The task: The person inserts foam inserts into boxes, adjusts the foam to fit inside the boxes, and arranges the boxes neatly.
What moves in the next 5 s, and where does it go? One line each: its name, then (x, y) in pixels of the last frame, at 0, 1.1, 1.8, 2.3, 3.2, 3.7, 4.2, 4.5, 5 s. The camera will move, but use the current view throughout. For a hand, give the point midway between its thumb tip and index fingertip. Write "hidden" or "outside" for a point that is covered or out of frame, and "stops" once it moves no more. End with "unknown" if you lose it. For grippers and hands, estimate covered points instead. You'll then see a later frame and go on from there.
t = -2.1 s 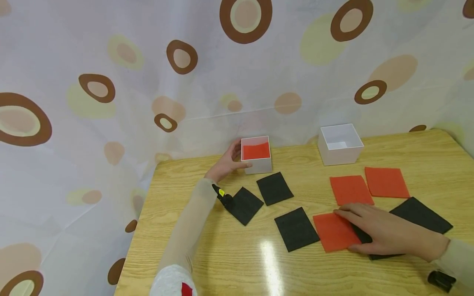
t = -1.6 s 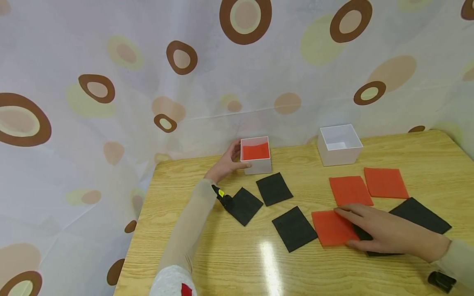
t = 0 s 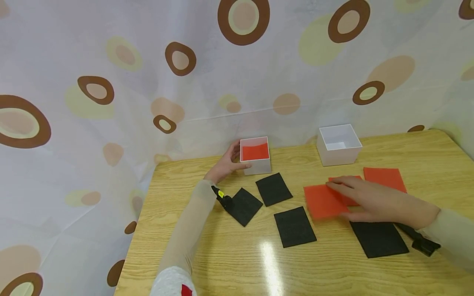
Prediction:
red foam square: (326, 201) (297, 163) (281, 146) (268, 142) (253, 145) stops
right hand: (334, 200) (307, 163) (291, 146) (279, 142) (262, 145) (262, 145) (262, 144) (262, 146) (264, 152)

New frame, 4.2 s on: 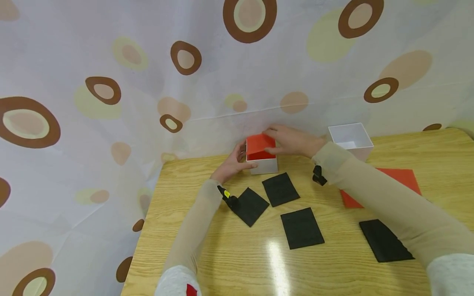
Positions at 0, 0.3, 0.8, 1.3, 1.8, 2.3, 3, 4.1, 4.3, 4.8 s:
right hand: (269, 143) (268, 145) (270, 152) (270, 154) (273, 153) (275, 158) (273, 162) (275, 159) (281, 156) (302, 158)

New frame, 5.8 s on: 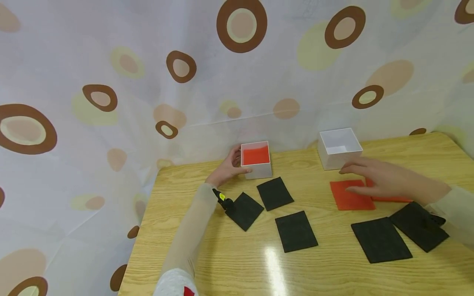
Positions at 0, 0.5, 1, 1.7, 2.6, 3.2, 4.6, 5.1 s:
red foam square: (351, 196) (351, 196) (350, 195) (348, 194) (350, 193) (346, 191) (304, 162) (288, 155)
right hand: (346, 184) (359, 194) (357, 196) (356, 193) (356, 194) (352, 191) (315, 159) (300, 153)

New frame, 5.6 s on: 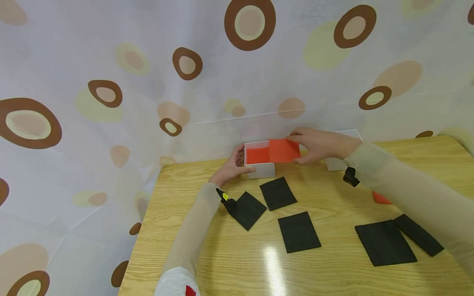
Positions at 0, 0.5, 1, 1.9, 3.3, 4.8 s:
red foam square: (284, 150) (274, 150) (266, 149) (258, 151) (258, 153) (258, 155)
right hand: (293, 151) (282, 150) (275, 149) (267, 153) (261, 164) (264, 168)

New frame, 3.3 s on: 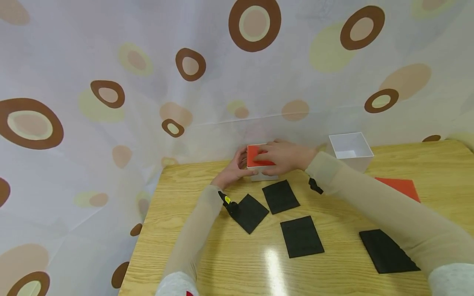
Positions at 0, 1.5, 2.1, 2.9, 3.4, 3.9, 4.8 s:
red foam square: (401, 188) (401, 188) (401, 188) (401, 188) (401, 188) (401, 188) (400, 198)
right hand: (264, 167) (266, 171) (271, 168) (298, 158) (336, 163) (374, 174) (404, 193)

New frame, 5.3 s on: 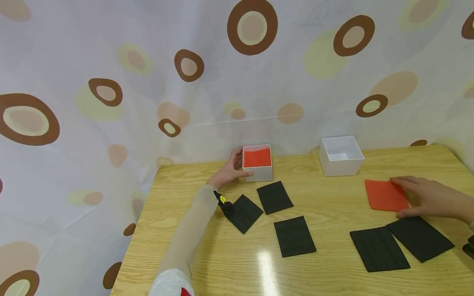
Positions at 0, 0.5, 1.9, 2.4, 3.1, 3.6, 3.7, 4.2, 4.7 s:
red foam square: (387, 196) (386, 194) (387, 193) (385, 190) (387, 190) (388, 192) (388, 192) (381, 191) (376, 189)
right hand: (392, 197) (393, 195) (393, 195) (392, 193) (390, 195) (392, 195) (392, 194) (388, 192) (382, 190)

